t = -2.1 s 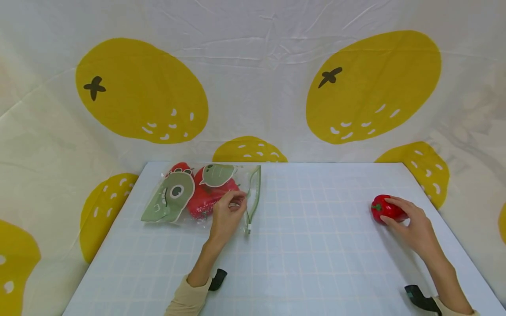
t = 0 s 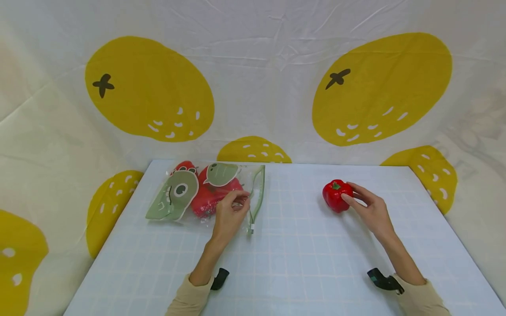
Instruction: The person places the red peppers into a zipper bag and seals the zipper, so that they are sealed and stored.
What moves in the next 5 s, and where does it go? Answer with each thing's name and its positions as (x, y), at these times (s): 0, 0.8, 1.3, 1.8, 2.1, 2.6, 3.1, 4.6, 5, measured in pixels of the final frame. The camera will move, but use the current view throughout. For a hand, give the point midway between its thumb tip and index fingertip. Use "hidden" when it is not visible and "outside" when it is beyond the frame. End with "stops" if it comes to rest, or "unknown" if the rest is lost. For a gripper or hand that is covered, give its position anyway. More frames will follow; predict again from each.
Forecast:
red bell pepper: (338, 196) (312, 190) (294, 188) (277, 189) (269, 190) (258, 194) (251, 196) (244, 195) (244, 195)
right hand: (348, 190) (322, 183) (304, 180) (285, 180) (277, 182) (264, 185) (255, 190) (245, 195) (247, 196)

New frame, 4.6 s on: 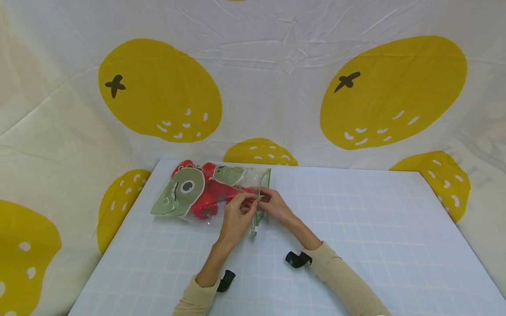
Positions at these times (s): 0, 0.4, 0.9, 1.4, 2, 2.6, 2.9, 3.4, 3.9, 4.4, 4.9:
left hand: (257, 202) (257, 203) (257, 204) (258, 208) (256, 213) (249, 231) (250, 243) (256, 249) (256, 247) stops
right hand: (251, 196) (253, 197) (257, 197) (264, 198) (271, 204) (273, 220) (269, 229) (256, 239) (253, 242) (256, 235) (258, 225)

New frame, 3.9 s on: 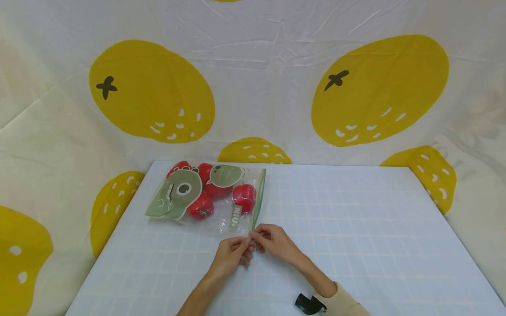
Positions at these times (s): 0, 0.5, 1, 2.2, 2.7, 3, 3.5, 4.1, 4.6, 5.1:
right hand: (249, 240) (252, 233) (254, 223) (254, 206) (254, 201) (255, 198) (255, 194) (257, 188) (258, 181) (259, 173)

